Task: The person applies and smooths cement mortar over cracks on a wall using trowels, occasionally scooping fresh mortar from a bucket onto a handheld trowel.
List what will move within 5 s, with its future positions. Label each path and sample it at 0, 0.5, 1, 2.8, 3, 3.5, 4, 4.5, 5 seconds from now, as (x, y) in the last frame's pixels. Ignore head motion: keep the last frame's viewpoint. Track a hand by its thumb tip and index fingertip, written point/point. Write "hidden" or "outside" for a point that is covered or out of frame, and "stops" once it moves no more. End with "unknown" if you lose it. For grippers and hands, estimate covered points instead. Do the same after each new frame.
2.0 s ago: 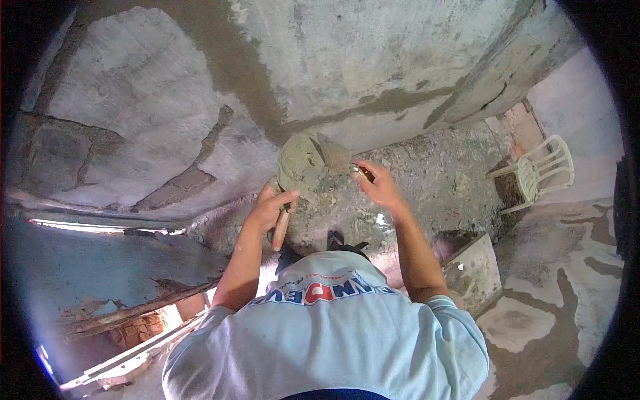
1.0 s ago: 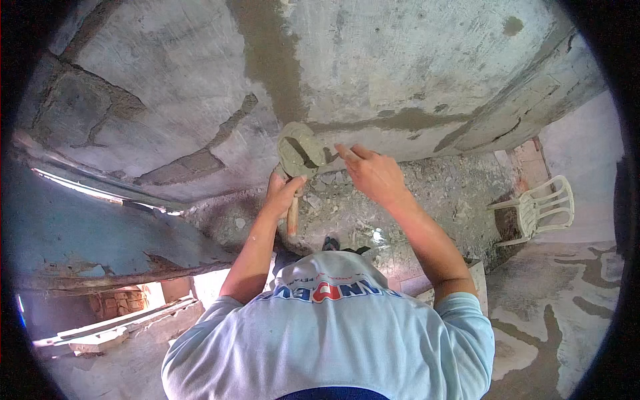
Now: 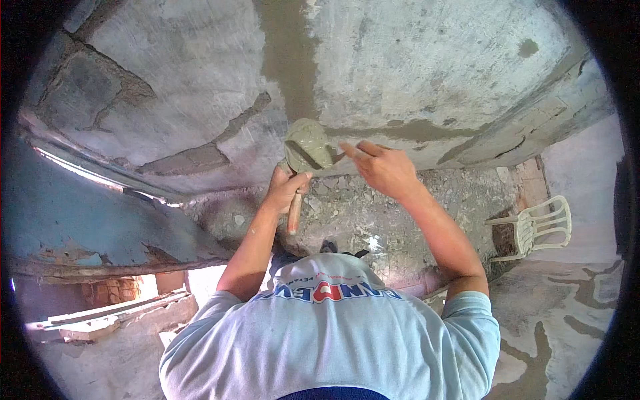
large round-bladed trowel loaded with mortar: (305, 157) (307, 163) (301, 167) (302, 159) (299, 157) (279, 157) (284, 157) (280, 152) (276, 91)
small pointed trowel with yellow wooden handle: (340, 155) (333, 145) (336, 144) (321, 163) (309, 161) (315, 161) (307, 168) (289, 136) outside
left hand: (308, 175)/(307, 167) (309, 182)/(308, 170) (304, 188)/(302, 178) (319, 181)/(308, 157) (320, 170)/(304, 155) (299, 170)/(289, 153) (302, 175)/(288, 157) (301, 171)/(291, 158) (283, 108)/(280, 104)
right hand: (365, 163)/(347, 143) (354, 153)/(336, 138) (355, 150)/(338, 133) (327, 170)/(329, 169) (317, 175)/(322, 165) (321, 169)/(321, 169) (311, 171)/(313, 184) (301, 135)/(277, 140) outside

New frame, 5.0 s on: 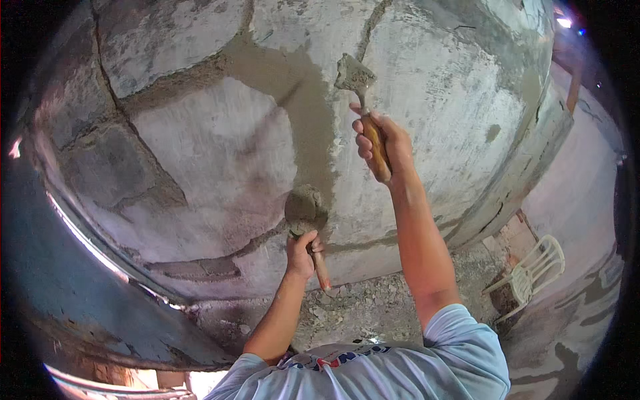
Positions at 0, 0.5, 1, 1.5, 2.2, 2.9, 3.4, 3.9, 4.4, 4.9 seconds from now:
large round-bladed trowel loaded with mortar: (305, 219) (277, 233) (273, 241) (289, 254) (311, 268) (309, 269) (316, 276) (314, 277) (298, 264) (282, 259)
small pointed trowel with yellow wooden handle: (363, 108) (354, 87) (346, 137) (377, 97) (381, 75) (366, 250) (357, 280) (347, 288) (327, 258) (375, 65)
left hand: (312, 235)/(309, 231) (280, 249)/(278, 242) (275, 257)/(273, 251) (293, 272)/(290, 262) (317, 282)/(312, 272) (319, 290)/(312, 276) (331, 295)/(322, 283) (330, 290)/(313, 270) (320, 280)/(309, 268) (297, 274)/(288, 262)
right hand: (376, 113)/(354, 108) (350, 103)/(363, 89) (349, 154)/(356, 143) (387, 110)/(385, 101) (392, 85)/(388, 75) (382, 252)/(377, 239) (373, 279)/(368, 270) (359, 290)/(359, 289) (344, 258)/(319, 269) (378, 81)/(375, 74)

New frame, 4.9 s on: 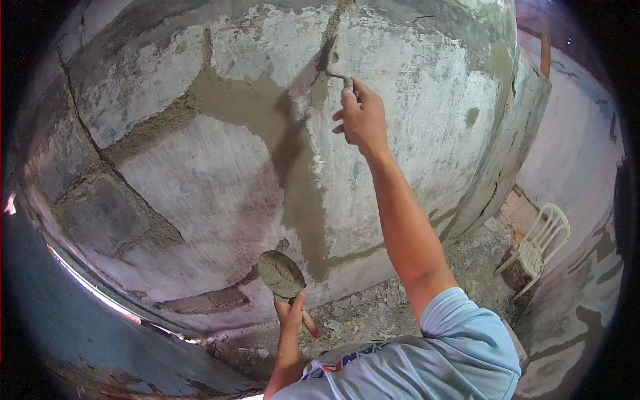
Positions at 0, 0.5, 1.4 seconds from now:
small pointed trowel with yellow wooden handle: (339, 76) (317, 103) (347, 105)
right hand: (344, 91)/(341, 85) (318, 137)/(331, 116) (366, 111)/(355, 101)

